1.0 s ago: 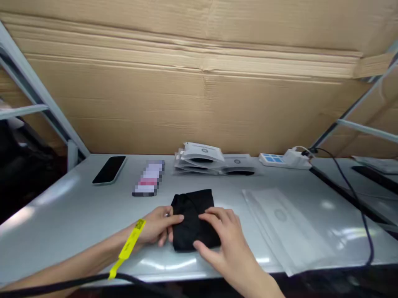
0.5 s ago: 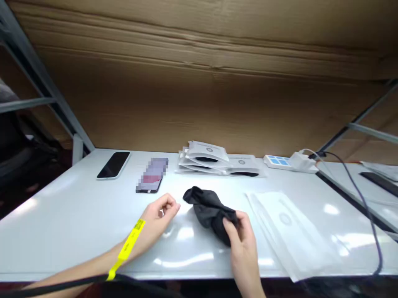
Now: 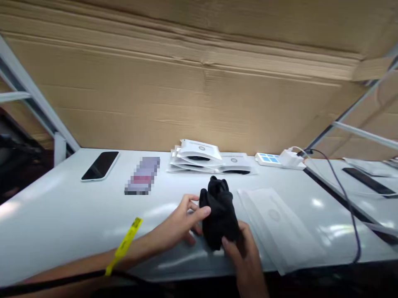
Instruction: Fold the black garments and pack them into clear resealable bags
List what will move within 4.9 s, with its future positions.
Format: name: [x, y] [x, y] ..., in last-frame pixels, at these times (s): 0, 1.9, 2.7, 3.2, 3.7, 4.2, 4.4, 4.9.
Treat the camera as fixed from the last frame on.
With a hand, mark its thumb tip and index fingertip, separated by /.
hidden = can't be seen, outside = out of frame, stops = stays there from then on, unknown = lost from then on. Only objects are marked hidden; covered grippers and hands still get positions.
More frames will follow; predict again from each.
black garment: [218, 214] [206, 233] [209, 220] [204, 219] [207, 217] [206, 217] [207, 218] [207, 211]
left hand: [208, 208]/[203, 202] [137, 241]/[144, 240] [184, 238]/[192, 205] [187, 218]/[191, 196] [192, 215]/[188, 186] [186, 199]/[188, 180] [179, 187]/[183, 181] [172, 186]/[172, 189]
right hand: [226, 232]/[224, 225] [272, 242]/[276, 247] [257, 205]/[251, 194] [236, 216]/[231, 200] [228, 230]/[226, 205] [235, 215]/[232, 196] [239, 190]/[236, 178] [251, 187]/[247, 187]

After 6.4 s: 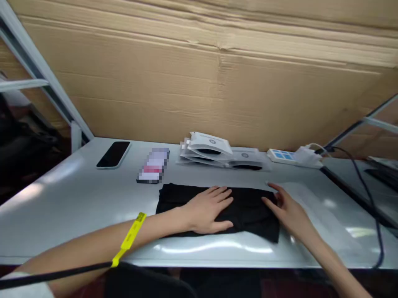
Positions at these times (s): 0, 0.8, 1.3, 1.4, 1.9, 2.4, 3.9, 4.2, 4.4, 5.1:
black garment: [227, 212] [207, 209] [210, 210] [209, 210] [221, 203] [217, 203] [204, 203] [210, 205] [210, 203] [233, 229]
frosted resealable bag with logo: [314, 217] [314, 217] [314, 217] [314, 217] [314, 217] [314, 217] [314, 217] [314, 217] [314, 217] [259, 202]
left hand: [233, 226]/[234, 199] [197, 219]/[204, 213] [204, 226]/[212, 198] [204, 227]/[211, 199] [222, 223]/[223, 196] [186, 197]/[190, 196] [190, 194]/[185, 179] unknown
right hand: [265, 195]/[266, 185] [222, 187]/[214, 178] [221, 197]/[210, 187] [223, 198]/[211, 187] [239, 190]/[241, 180] [245, 193]/[250, 179] [209, 201]/[203, 189] [217, 196]/[212, 185] [252, 197]/[250, 198] [257, 219]/[247, 214]

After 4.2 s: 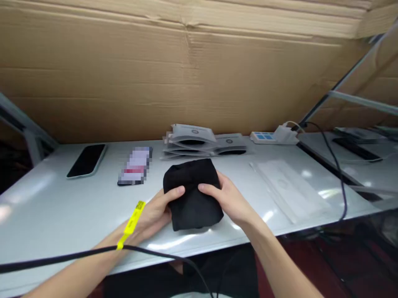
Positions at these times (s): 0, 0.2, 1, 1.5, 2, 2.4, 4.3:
black garment: [193, 195] [195, 193] [216, 213] [205, 235] [199, 240] [203, 227] [195, 198]
frosted resealable bag with logo: [288, 189] [288, 189] [240, 184] [234, 187] [231, 192] [226, 187] [198, 187]
right hand: [199, 186]/[194, 176] [234, 180]/[233, 182] [240, 200]/[232, 197] [228, 202]/[226, 210] [226, 224]/[225, 220] [230, 223]/[230, 232] [215, 201]/[212, 206]

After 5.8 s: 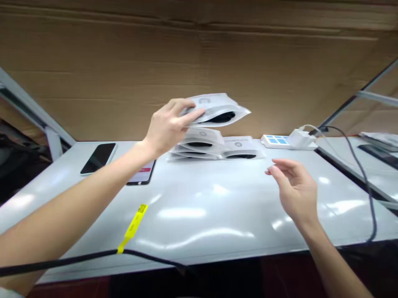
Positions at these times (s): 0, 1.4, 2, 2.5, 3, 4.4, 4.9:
black garment: [219, 118] [200, 140] stops
frosted resealable bag with logo: [215, 109] [197, 131] stops
frosted resealable bag with logo: [240, 147] [250, 205] [221, 213] [214, 212] [217, 207] [266, 191] [266, 191]
black garment: [241, 156] [246, 207] [216, 215] [209, 218] [211, 213] [179, 200] [179, 199]
left hand: [185, 123]/[199, 115] [239, 196]/[229, 199] unknown
right hand: [271, 166]/[271, 161] [259, 198]/[259, 197] [242, 203]/[238, 194] [234, 208]/[228, 194] [237, 211]/[234, 198] [196, 208]/[190, 200] [192, 203]/[186, 207]

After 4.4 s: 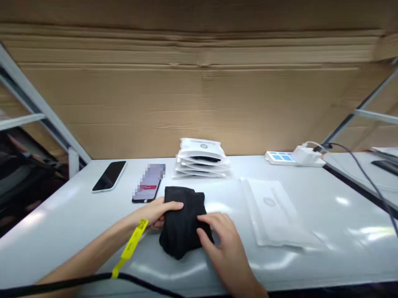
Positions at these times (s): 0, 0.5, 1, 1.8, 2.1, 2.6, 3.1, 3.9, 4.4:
left hand: [187, 203]/[173, 210] [188, 206]/[186, 209] [186, 205]/[186, 205] [185, 208]/[186, 208] [181, 203]/[185, 204] [176, 197]/[180, 197] [176, 198]/[180, 197] [177, 197]/[181, 195] [178, 196]/[181, 198]
right hand: [201, 229]/[195, 221] [197, 224]/[191, 228] [199, 227]/[194, 226] [199, 231]/[195, 231] [203, 229]/[199, 230] [207, 219]/[204, 225] stops

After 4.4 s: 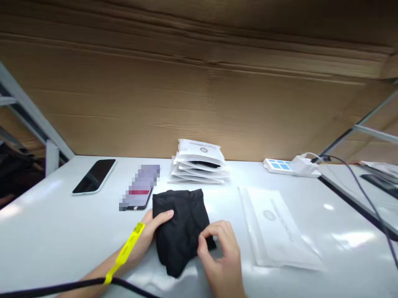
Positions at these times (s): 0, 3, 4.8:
black garment: [181, 230] [180, 228] [190, 226]
left hand: [174, 207]/[177, 207] [173, 207]/[177, 206] [190, 242]/[191, 227]
right hand: [207, 235]/[202, 243] [206, 235]/[201, 243] [194, 244]/[198, 215]

